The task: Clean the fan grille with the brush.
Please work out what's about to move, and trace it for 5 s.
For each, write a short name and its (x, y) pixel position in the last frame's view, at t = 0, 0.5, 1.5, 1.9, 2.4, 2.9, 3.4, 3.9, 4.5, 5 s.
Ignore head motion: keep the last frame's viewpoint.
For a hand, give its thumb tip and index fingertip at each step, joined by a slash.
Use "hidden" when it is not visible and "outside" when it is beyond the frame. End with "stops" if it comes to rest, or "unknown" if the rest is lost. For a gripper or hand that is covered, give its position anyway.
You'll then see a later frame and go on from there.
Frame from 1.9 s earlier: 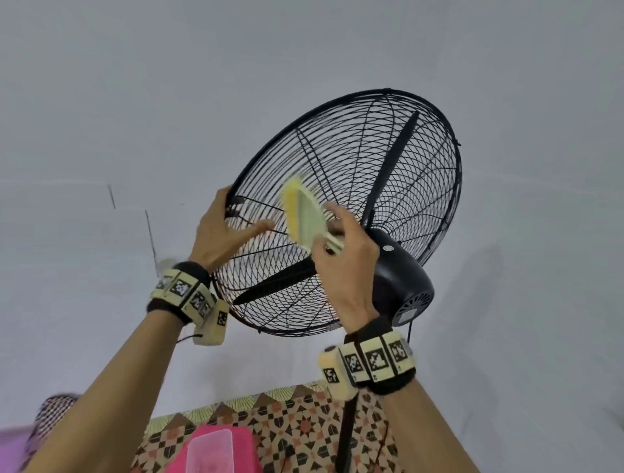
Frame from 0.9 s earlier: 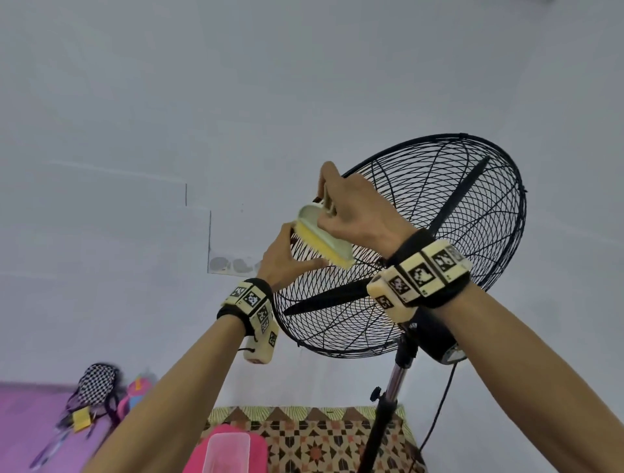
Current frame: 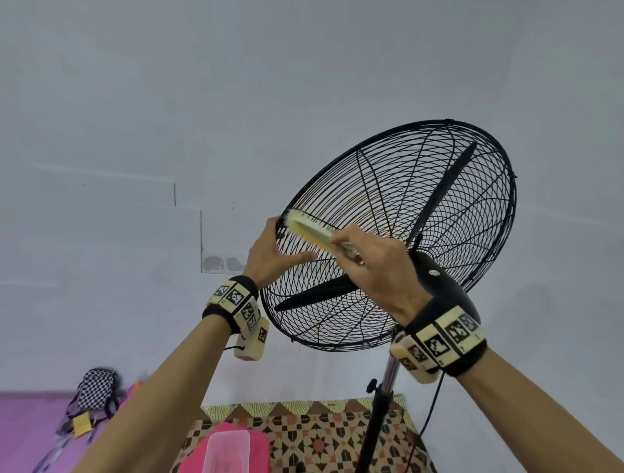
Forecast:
pale green hand brush with yellow bristles: (314, 232) (319, 241) (352, 250) (340, 256) (368, 269) (372, 271) (380, 265) (380, 266) (390, 269) (315, 263)
black pedestal fan with wire grille: (398, 232) (398, 233) (393, 234) (393, 235) (390, 236) (391, 237) (392, 235) (390, 235) (382, 236) (381, 236)
left hand: (317, 255)/(288, 221) (317, 255)/(287, 224) (321, 215)/(308, 204) (320, 217)/(308, 210) (318, 220)/(305, 211) (320, 221)/(306, 214) (320, 221)/(306, 212) (317, 222)/(302, 213) (309, 231)/(300, 217) (271, 286)/(278, 259)
right hand: (333, 250)/(333, 238) (341, 257)/(335, 242) (375, 281)/(374, 264) (362, 287)/(358, 270) (386, 294)/(383, 279) (393, 298)/(391, 283) (396, 292)/(398, 279) (385, 291)/(395, 281) (392, 295)/(406, 286) (329, 281)/(338, 263)

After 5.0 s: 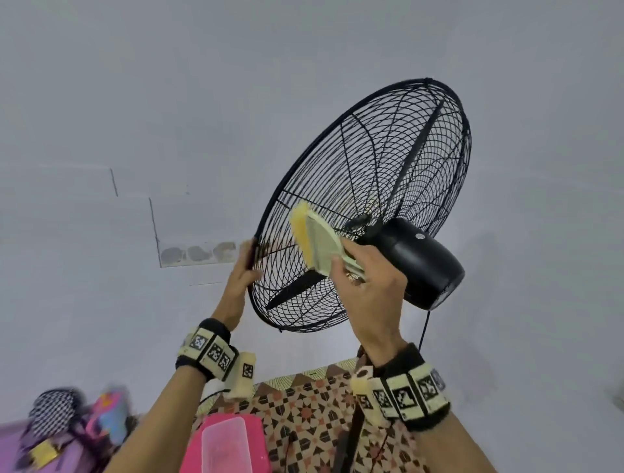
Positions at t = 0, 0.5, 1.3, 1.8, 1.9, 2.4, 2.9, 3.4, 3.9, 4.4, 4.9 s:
pale green hand brush with yellow bristles: (317, 240) (242, 279) (241, 273) (257, 292) (276, 246) (301, 213) (288, 249) (285, 293) (300, 276) (319, 254) (305, 292)
black pedestal fan with wire grille: (371, 206) (369, 205) (368, 205) (374, 204) (374, 204) (376, 202) (377, 203) (377, 203) (377, 203) (387, 202) (388, 202)
left hand: (263, 271)/(264, 242) (276, 293)/(264, 273) (279, 300)/(269, 275) (284, 298)/(266, 269) (284, 296)/(263, 264) (280, 299)/(260, 263) (281, 299)/(263, 266) (281, 301)/(262, 264) (282, 300)/(263, 261) (286, 212)/(270, 219) (298, 212)/(278, 223)
right hand: (335, 257)/(341, 237) (247, 287)/(248, 268) (257, 283)/(251, 270) (269, 293)/(265, 286) (286, 246)/(284, 237) (310, 222)/(311, 213) (305, 254)/(297, 242) (308, 290)/(294, 282) (319, 273)/(306, 263) (333, 282)/(326, 257) (325, 312)/(311, 293)

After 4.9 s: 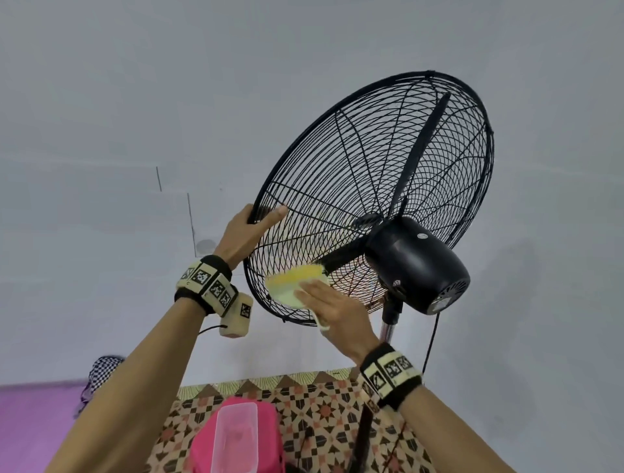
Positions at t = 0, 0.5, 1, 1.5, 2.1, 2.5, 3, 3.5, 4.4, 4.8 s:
pale green hand brush with yellow bristles: (296, 285) (312, 275) (339, 245) (328, 255) (343, 257) (341, 263) (338, 272) (344, 270) (357, 252) (358, 252)
left hand: (283, 206)/(274, 217) (287, 208)/(278, 216) (286, 209)/(277, 218) (286, 212)/(277, 216) (291, 226)/(273, 215) stops
right hand: (316, 307)/(301, 287) (329, 300)/(322, 276) (351, 274)/(349, 249) (339, 283)/(336, 259) (359, 283)/(356, 260) (357, 290)/(356, 266) (349, 293)/(349, 278) (361, 302)/(354, 280) (371, 291)/(366, 264) (373, 290)/(370, 264)

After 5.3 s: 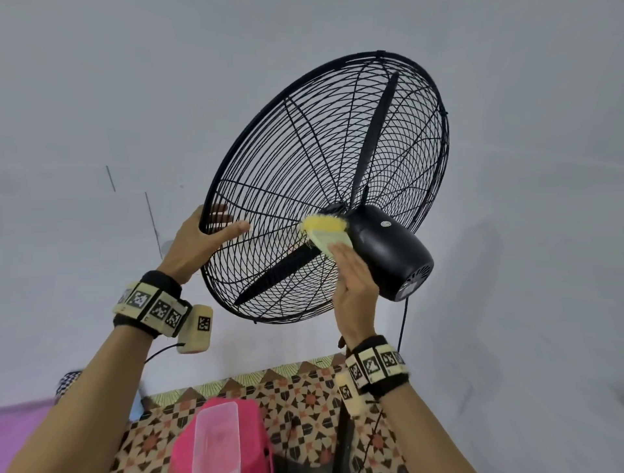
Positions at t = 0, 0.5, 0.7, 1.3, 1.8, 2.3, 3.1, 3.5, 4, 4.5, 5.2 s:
pale green hand brush with yellow bristles: (327, 234) (323, 253) (328, 249) (317, 281) (306, 279) (319, 266) (304, 274) (297, 276) (237, 298) (228, 305) (204, 306)
black pedestal fan with wire grille: (336, 188) (331, 188) (334, 188) (329, 187) (330, 188) (330, 187) (326, 189) (321, 190) stops
left hand: (243, 222)/(228, 207) (241, 223)/(225, 207) (242, 225)/(228, 212) (241, 225)/(226, 211) (240, 228)/(227, 214) (242, 226)/(227, 212) (237, 242)/(225, 214) (233, 247)/(226, 225) (218, 246)/(220, 231) (216, 254)/(220, 236) (216, 254)/(217, 240)
right hand: (341, 273)/(335, 246) (332, 268)/(344, 241) (343, 262)/(359, 234) (331, 280)/(334, 254) (332, 285)/(336, 265) (339, 278)/(347, 260) (321, 290)/(335, 272) (314, 294)/(331, 276) (258, 313)/(276, 288) (251, 317)/(270, 294) (198, 313)/(200, 309)

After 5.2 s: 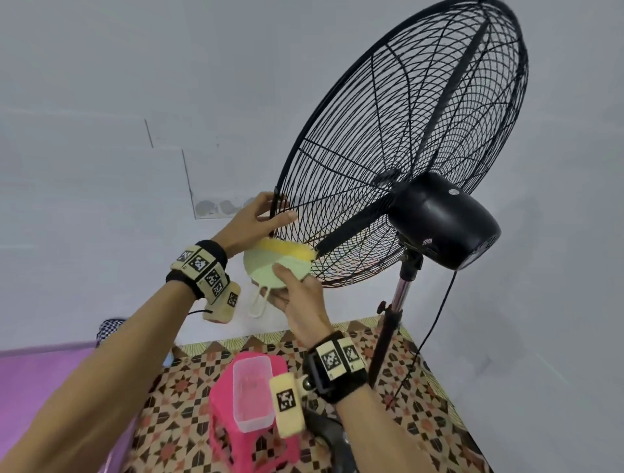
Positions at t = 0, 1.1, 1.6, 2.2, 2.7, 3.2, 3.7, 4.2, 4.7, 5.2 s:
pale green hand brush with yellow bristles: (279, 262) (313, 273) (291, 288) (286, 263) (291, 276) (302, 290) (316, 297) (320, 288) (329, 260) (326, 261)
black pedestal fan with wire grille: (405, 149) (405, 149) (404, 148) (406, 150) (408, 150) (412, 150) (417, 148) stops
left hand: (295, 213)/(286, 200) (296, 217)/(288, 202) (294, 219)/(286, 205) (297, 216)/(288, 202) (297, 217)/(289, 203) (297, 218)/(287, 204) (295, 218)/(288, 203) (294, 218)/(285, 204) (315, 235)/(288, 205) (317, 232)/(286, 205)
right hand: (275, 269)/(274, 266) (311, 275)/(308, 277) (295, 287)/(292, 292) (288, 269)/(288, 270) (293, 277)/(293, 279) (305, 286)/(307, 291) (317, 293)/(319, 297) (327, 293)/(328, 285) (340, 269)/(343, 262) (336, 270)/(338, 266)

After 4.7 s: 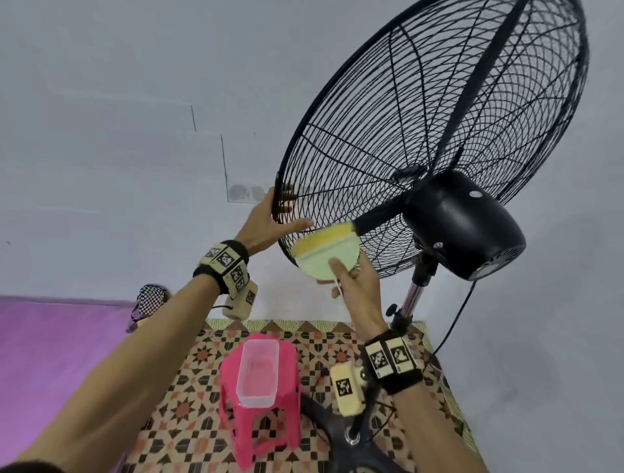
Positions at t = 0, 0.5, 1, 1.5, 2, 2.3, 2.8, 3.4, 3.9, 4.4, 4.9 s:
pale green hand brush with yellow bristles: (327, 251) (325, 251) (339, 250) (341, 261) (348, 270) (354, 244) (358, 262) (373, 242) (372, 239) (370, 244) (375, 237)
right hand: (336, 261)/(341, 255) (333, 262)/(337, 258) (349, 255)/(354, 255) (349, 263)/(352, 261) (354, 270)/(356, 269) (362, 249)/(364, 247) (364, 264)/(365, 264) (384, 248)/(400, 235) (381, 246)/(400, 231) (384, 256)/(402, 247) (392, 251)/(411, 245)

